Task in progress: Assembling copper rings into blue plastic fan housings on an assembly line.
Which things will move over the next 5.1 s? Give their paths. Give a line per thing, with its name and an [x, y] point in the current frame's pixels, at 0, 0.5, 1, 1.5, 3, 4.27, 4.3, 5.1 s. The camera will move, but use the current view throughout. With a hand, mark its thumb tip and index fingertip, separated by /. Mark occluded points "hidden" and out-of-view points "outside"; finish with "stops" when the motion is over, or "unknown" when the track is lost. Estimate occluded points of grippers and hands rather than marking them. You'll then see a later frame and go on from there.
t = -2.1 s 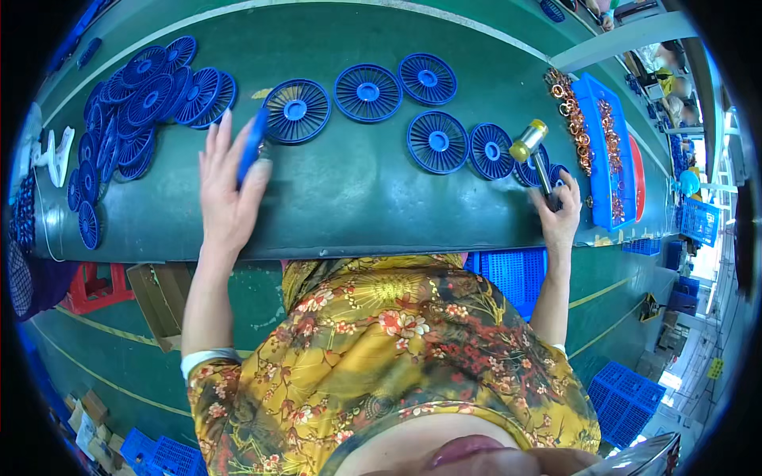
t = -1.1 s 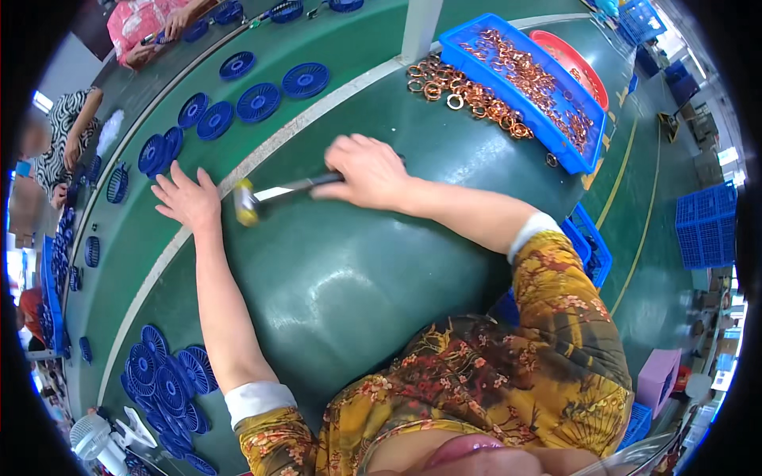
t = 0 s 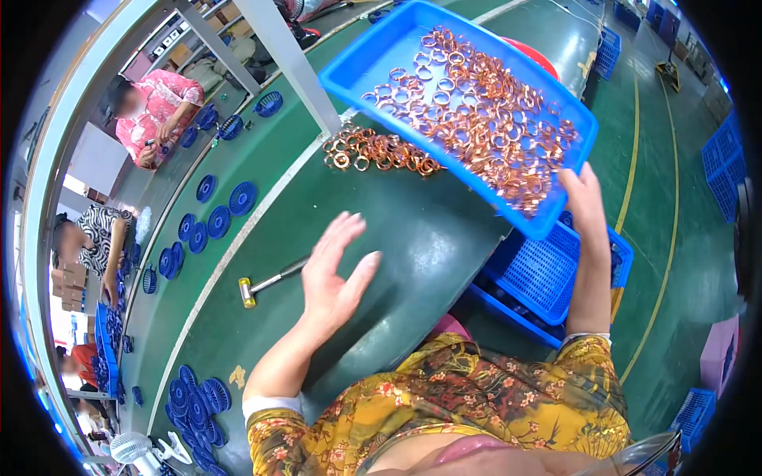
blue plastic tray: [458, 113] [292, 177] [221, 154] [261, 162] [232, 134] [361, 120] [386, 120] [462, 114]
heap of copper rings: [482, 119] [315, 191] [256, 164] [290, 182] [350, 169] [359, 176] stops
left hand: [372, 258]/[358, 222] [236, 230]/[246, 211] [200, 210]/[192, 200] [210, 219]/[216, 203] [263, 159]/[222, 155] [317, 172]/[317, 154] [350, 166]/[340, 150] [416, 263]/[416, 246]
right hand: [563, 169]/[557, 158] [493, 139]/[506, 122] [402, 100]/[408, 103] [419, 53]/[426, 49] [397, 84]/[375, 95] [542, 150]/[518, 131] [546, 159]/[526, 142] [545, 126]/[542, 139]

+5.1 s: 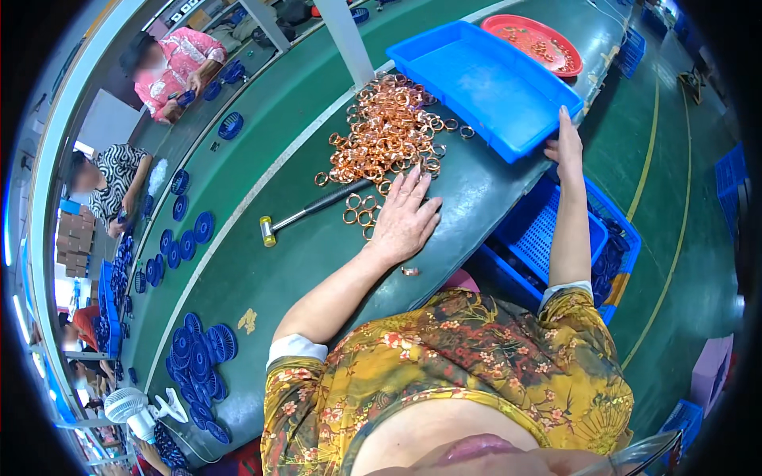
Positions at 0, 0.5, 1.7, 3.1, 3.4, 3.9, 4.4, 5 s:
yellow-faced mallet with black handle: [310, 209] [315, 207] [324, 260] [311, 266] stops
blue plastic tray: [486, 88] [463, 73] stops
heap of copper rings: [387, 131] [387, 131] [400, 115] [404, 123] stops
round blue fan grille: hidden hidden hidden [199, 371] [199, 371] [209, 361] [223, 366] [254, 327]
round blue fan grille: hidden hidden hidden hidden hidden hidden [220, 367] [241, 356]
copper ring: hidden hidden hidden hidden hidden [372, 195] [315, 243] [290, 310]
left hand: [437, 217]/[438, 201] [312, 219]/[312, 195] [325, 266]/[326, 257] [252, 340]/[217, 331] [254, 346]/[239, 339] [240, 350]/[222, 353] [235, 357]/[236, 372] [246, 334]/[253, 325]
right hand: [562, 106]/[558, 119] [405, 284]/[396, 276] [375, 160]/[369, 145] [380, 187]/[378, 184] [373, 206]/[369, 203] [380, 200]/[376, 198] [327, 250]/[317, 247] [300, 318]/[294, 315]

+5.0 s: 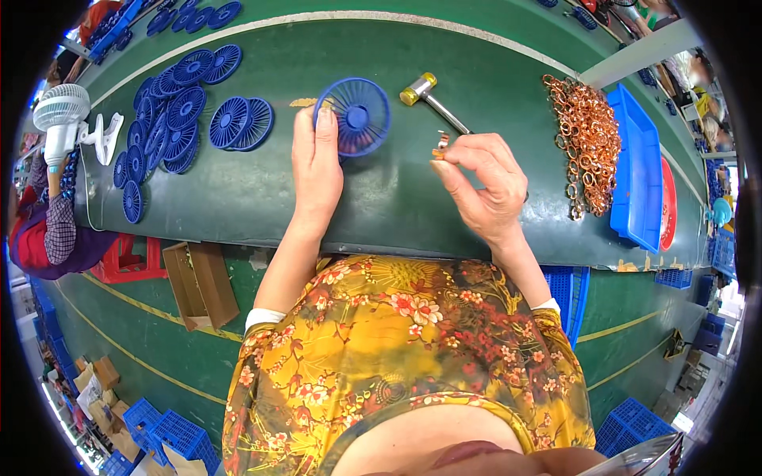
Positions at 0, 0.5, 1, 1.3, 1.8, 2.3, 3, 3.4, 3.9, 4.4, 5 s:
round blue fan grille: [355, 117] [413, 139] [432, 166] [440, 162] [442, 181] stops
round blue fan grille: [280, 129] [325, 138] [325, 138] [325, 138] [322, 136] [420, 138] [427, 141] [424, 159] [397, 135] [388, 146] [388, 146]
round blue fan grille: [230, 123] [230, 123] [230, 123] [230, 123] [230, 123] [230, 123] [230, 123] [230, 123] [230, 123] [228, 122] [251, 120]
copper ring: [441, 146] [430, 156] [419, 166] hidden hidden hidden hidden hidden hidden hidden hidden
copper ring: hidden hidden hidden hidden [544, 136] [492, 147] [447, 154] [421, 158] hidden hidden hidden
left hand: [325, 113]/[334, 113] [416, 167]/[394, 143] [410, 163]/[414, 128] [431, 186]/[444, 153] [334, 157]/[318, 120] [381, 119]/[402, 121] [418, 159]/[403, 142] [411, 165]/[415, 127] [386, 158]/[391, 134] [236, 104]/[204, 110] [250, 107]/[236, 122]
right hand: [434, 163]/[445, 156] [417, 145]/[429, 151] [424, 177]/[417, 152] [545, 132]/[564, 136] [540, 131]/[549, 135] [479, 164]/[490, 155] [427, 151]/[434, 154] [421, 173]/[423, 142] [551, 107]/[560, 118] [561, 123]/[568, 131] [540, 119]/[543, 123]

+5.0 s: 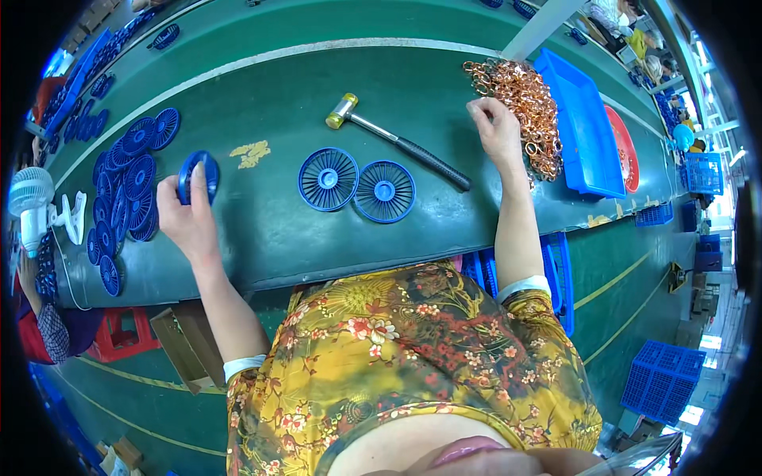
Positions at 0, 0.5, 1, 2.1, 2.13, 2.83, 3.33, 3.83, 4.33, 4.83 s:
round blue fan grille: [198, 178] [251, 176] [342, 171] [357, 212] [356, 209] [327, 184] [336, 193] [335, 196] [290, 192] [267, 185]
copper ring: hidden [456, 124] [371, 172] [361, 219] [362, 217] [336, 193] [335, 197] [333, 196] [300, 195] hidden
left hand: [195, 166]/[186, 183] [223, 176]/[228, 184] [307, 162]/[320, 152] [351, 208]/[343, 175] [350, 207]/[341, 175] [322, 196]/[306, 167] [319, 191]/[314, 174] [313, 193]/[322, 176] [293, 197]/[272, 174] [250, 182]/[224, 163]
right hand: [470, 107]/[474, 111] [454, 128]/[462, 127] [374, 188]/[377, 177] [375, 228]/[354, 202] [378, 222]/[357, 195] [371, 170]/[367, 138] [340, 189]/[338, 156] [340, 210]/[338, 183] [404, 162]/[409, 128] [487, 122]/[491, 124]

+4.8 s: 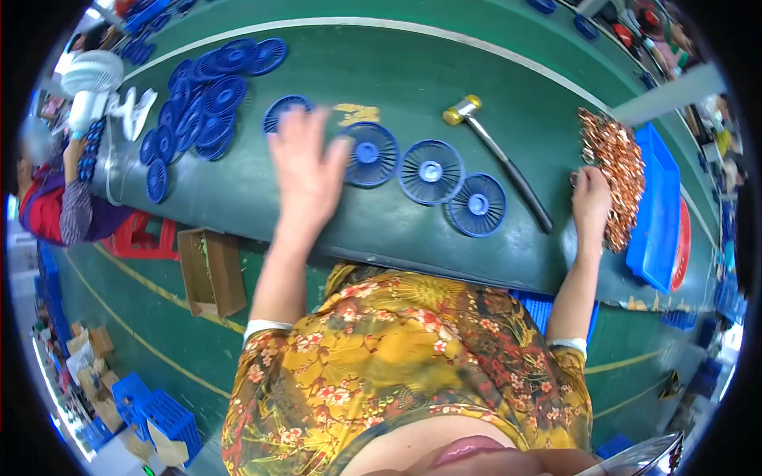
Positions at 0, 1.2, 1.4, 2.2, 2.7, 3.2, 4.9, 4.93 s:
round blue fan grille: [287, 119] [441, 163] [441, 166] [454, 198] [442, 196] [416, 181] [415, 165] [412, 168]
copper ring: [576, 178] [446, 168] [447, 177] [451, 209] [441, 205] [416, 187] [411, 169] [409, 172]
left hand: [344, 144]/[323, 115] [421, 170]/[420, 154] [435, 190]/[416, 170] [445, 210]/[437, 168] [437, 198]/[427, 157] [407, 183]/[396, 150] [403, 163]/[388, 132] [404, 163]/[389, 131]
right hand: [579, 171]/[581, 174] [443, 187]/[456, 188] [439, 183]/[451, 186] [457, 206]/[463, 149] [509, 387]/[516, 368] [581, 159]/[588, 159] [636, 173]/[642, 163] [602, 175]/[610, 160]

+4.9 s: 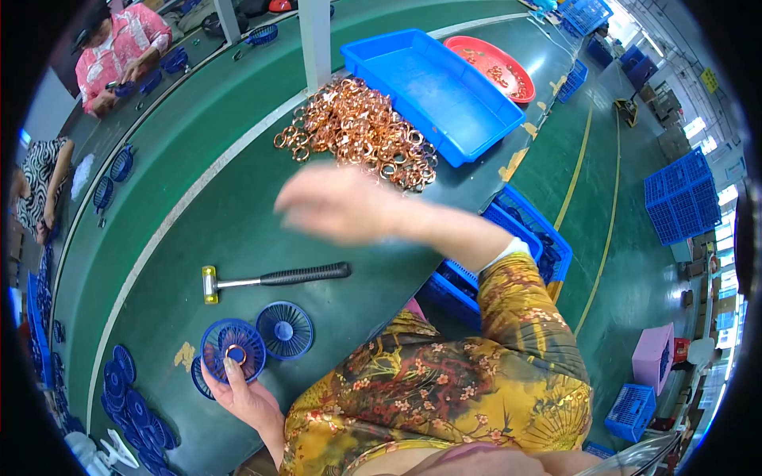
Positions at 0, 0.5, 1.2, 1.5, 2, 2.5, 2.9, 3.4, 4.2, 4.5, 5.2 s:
round blue fan grille: [233, 352] [253, 334] [243, 338] [245, 340] [259, 360] [196, 363] stops
round blue fan grille: [171, 462] [171, 462] [171, 462] [171, 462] [171, 462] [171, 462] [167, 452] [175, 449] [213, 354] [215, 359] [184, 379]
copper ring: [236, 353] [255, 336] [247, 340] [246, 344] [263, 363] hidden hidden hidden hidden hidden hidden
copper ring: hidden hidden hidden hidden hidden [330, 171] [299, 200] [242, 263] [226, 330] [223, 348] hidden
left hand: [225, 359]/[205, 344] [236, 347]/[231, 325] [246, 352]/[236, 346] [245, 357]/[224, 339] [256, 367]/[231, 348] [194, 377]/[168, 378] [158, 445]/[168, 471] [170, 452]/[173, 448] [232, 354]/[215, 349] [234, 365]/[212, 348] [199, 375]/[183, 370]
right hand: [315, 200]/[306, 183] [269, 340]/[260, 339] [260, 344]/[254, 344] [257, 350]/[241, 343] [275, 302]/[256, 292] [321, 162]/[332, 160] [329, 168]/[337, 165] [254, 274]/[244, 271] [230, 347]/[234, 344] [231, 356]/[220, 341] [299, 154]/[315, 150]

